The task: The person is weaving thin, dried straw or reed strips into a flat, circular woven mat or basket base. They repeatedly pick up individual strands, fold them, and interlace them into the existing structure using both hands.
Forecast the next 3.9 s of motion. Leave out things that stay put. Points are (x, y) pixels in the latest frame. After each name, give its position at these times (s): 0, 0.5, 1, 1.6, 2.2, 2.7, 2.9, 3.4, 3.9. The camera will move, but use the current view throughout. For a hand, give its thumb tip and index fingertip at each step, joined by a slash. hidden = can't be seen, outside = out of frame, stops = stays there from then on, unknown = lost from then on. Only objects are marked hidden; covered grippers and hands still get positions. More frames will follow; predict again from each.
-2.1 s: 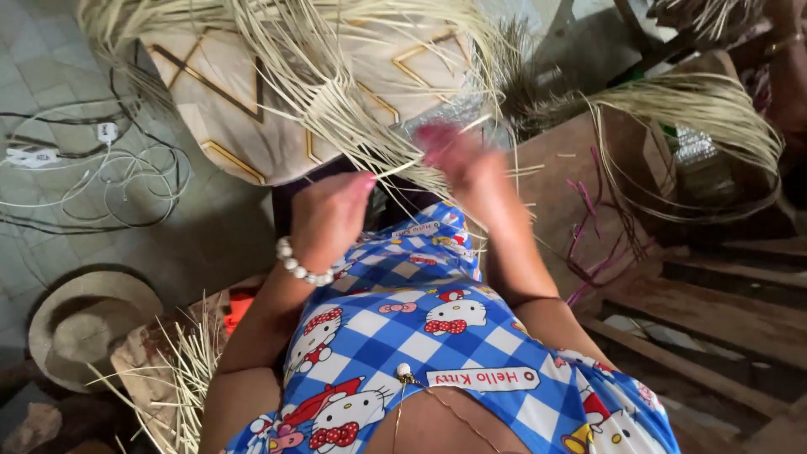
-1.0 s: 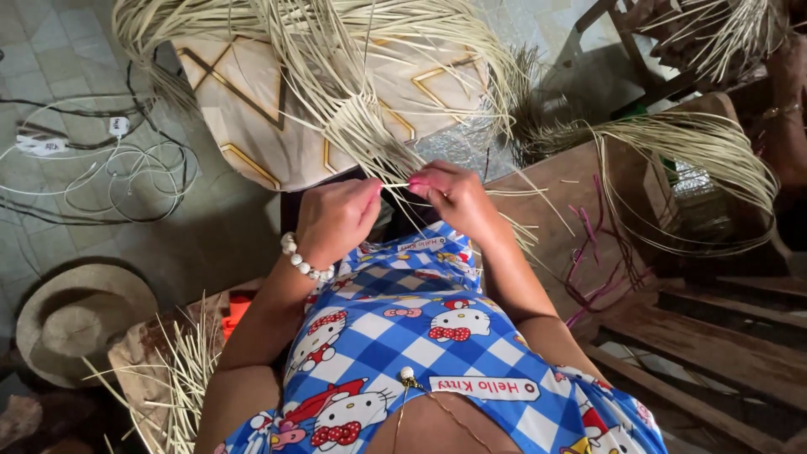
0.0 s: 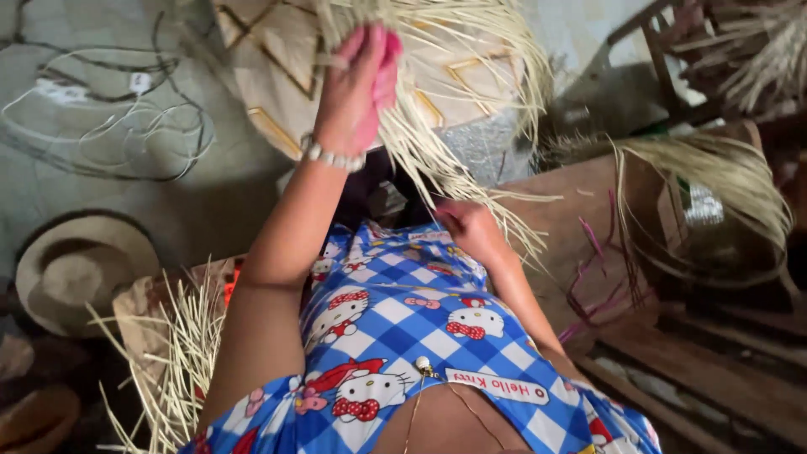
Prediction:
thin straw strand: (414, 158) (431, 160) (401, 171) (405, 174) (421, 162) (480, 117) (490, 84) (404, 142) (441, 161)
left hand: (376, 34)/(396, 48) (435, 102)/(447, 110) (380, 36)/(400, 35) (391, 44)/(407, 36) (429, 103)/(447, 106) (452, 152)/(464, 158) (427, 129)/(436, 144) (390, 31)/(406, 44) unknown
right hand: (438, 215)/(437, 215) (444, 178)/(436, 170) (413, 226)/(412, 238) (423, 237)/(424, 244) (409, 171)/(412, 168) (522, 82)/(519, 86) (636, 11)/(640, 23) (410, 161)/(410, 147) (465, 174)/(451, 174)

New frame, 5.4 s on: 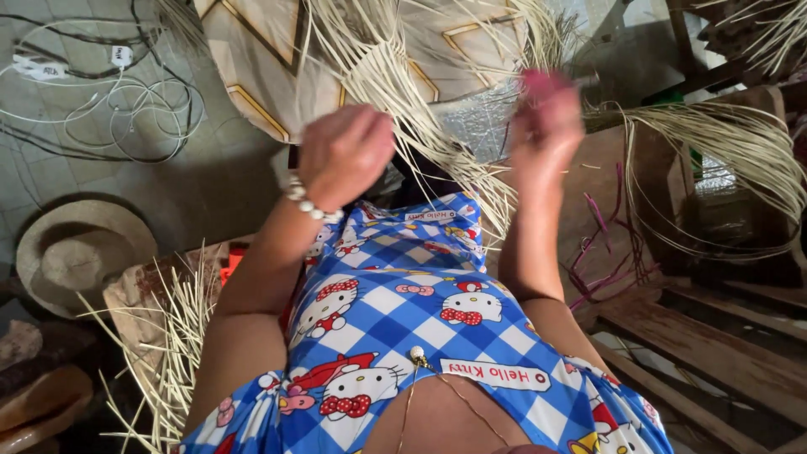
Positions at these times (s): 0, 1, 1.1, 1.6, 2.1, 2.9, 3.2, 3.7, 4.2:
thin straw strand: (454, 111) (449, 119) (407, 130) (393, 157) (383, 144) (392, 123) (401, 134) (400, 121) (368, 127)
left hand: (384, 124)/(379, 131) (212, 117)/(209, 67) (329, 129)/(325, 94) (390, 141)/(385, 140) (322, 131)/(328, 98) (377, 129)/(380, 133) (390, 142)/(392, 151) (352, 130)/(358, 139) (333, 92)/(324, 79)
right hand: (533, 108)/(526, 86) (465, 123)/(457, 119) (429, 138)/(425, 138) (401, 161)/(403, 163) (420, 151)/(417, 150) (429, 115)/(420, 122) (425, 115)/(416, 118) (475, 99)/(461, 89) (392, 115)/(391, 119)

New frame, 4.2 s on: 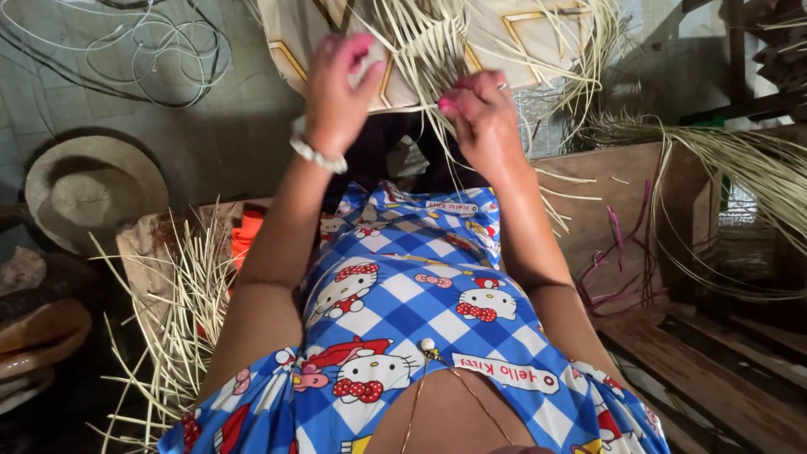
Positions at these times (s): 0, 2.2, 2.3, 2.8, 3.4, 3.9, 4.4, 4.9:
partly woven straw mat: (429, 45) (455, 45) (454, 45) (458, 37) (458, 37) (452, 45) stops
thin straw strand: (419, 108) (449, 76) (451, 73) (463, 54) (450, 44) (450, 34) stops
left hand: (386, 65)/(378, 50) outside (473, 20)/(437, 39) (437, 12)/(411, 20) (428, 49)/(425, 60) (446, 48)/(437, 43) (442, 38)/(439, 46) (439, 38)/(417, 56)
right hand: (446, 100)/(444, 104) (470, 71)/(474, 75) (475, 68)/(475, 72) (482, 48)/(481, 53) (465, 34)/(472, 33) (448, 30)/(459, 29) (448, 32)/(457, 30) (450, 39)/(459, 30)

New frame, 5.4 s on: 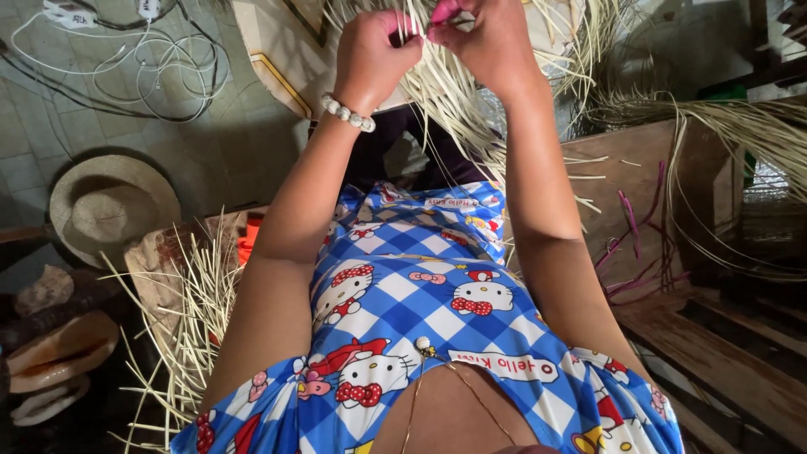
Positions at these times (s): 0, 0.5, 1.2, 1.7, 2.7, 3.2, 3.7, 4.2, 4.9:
left hand: (418, 38)/(418, 49) (428, 31)/(423, 49) (425, 48)/(416, 66) (424, 52)/(411, 72) (425, 39)/(420, 59) (423, 46)/(416, 57) (427, 42)/(412, 49) (431, 42)/(418, 41) (431, 58)/(432, 38)
right hand: (430, 32)/(434, 25) (424, 33)/(422, 27) (437, 35)/(440, 46) (440, 34)/(438, 48) (465, 47)/(467, 38) (452, 42)/(456, 38) (440, 33)/(439, 31) (435, 33)/(429, 30) (420, 19)/(430, 27)

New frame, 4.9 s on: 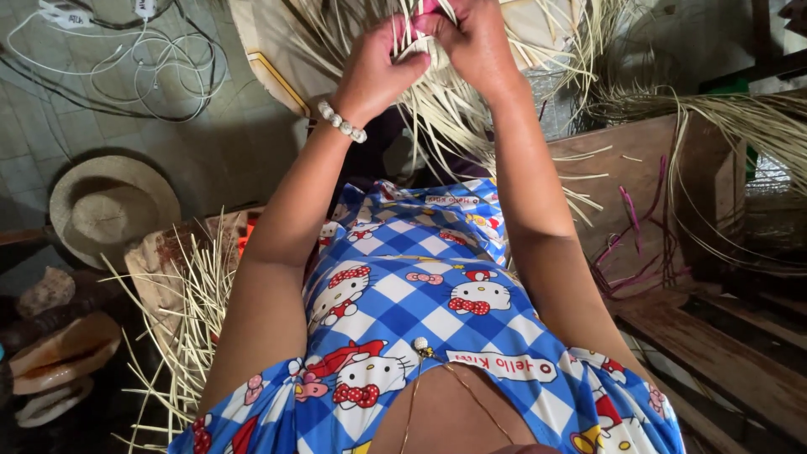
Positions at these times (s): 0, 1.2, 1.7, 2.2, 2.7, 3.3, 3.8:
partly woven straw mat: (429, 53) (424, 61) (421, 63) (410, 56) (422, 50) (432, 42) (427, 50)
left hand: (426, 56)/(428, 36) (417, 53)/(411, 69) (416, 56)/(404, 73) (408, 32)/(395, 61) (416, 38)/(400, 66) (418, 45)/(414, 53) (430, 49)/(404, 68)
right hand: (415, 17)/(425, 24) (418, 17)/(430, 36) (414, 36)/(427, 44) (418, 71)/(416, 60) (427, 60)/(425, 67) (439, 39)/(448, 36) (420, 46)/(436, 45)

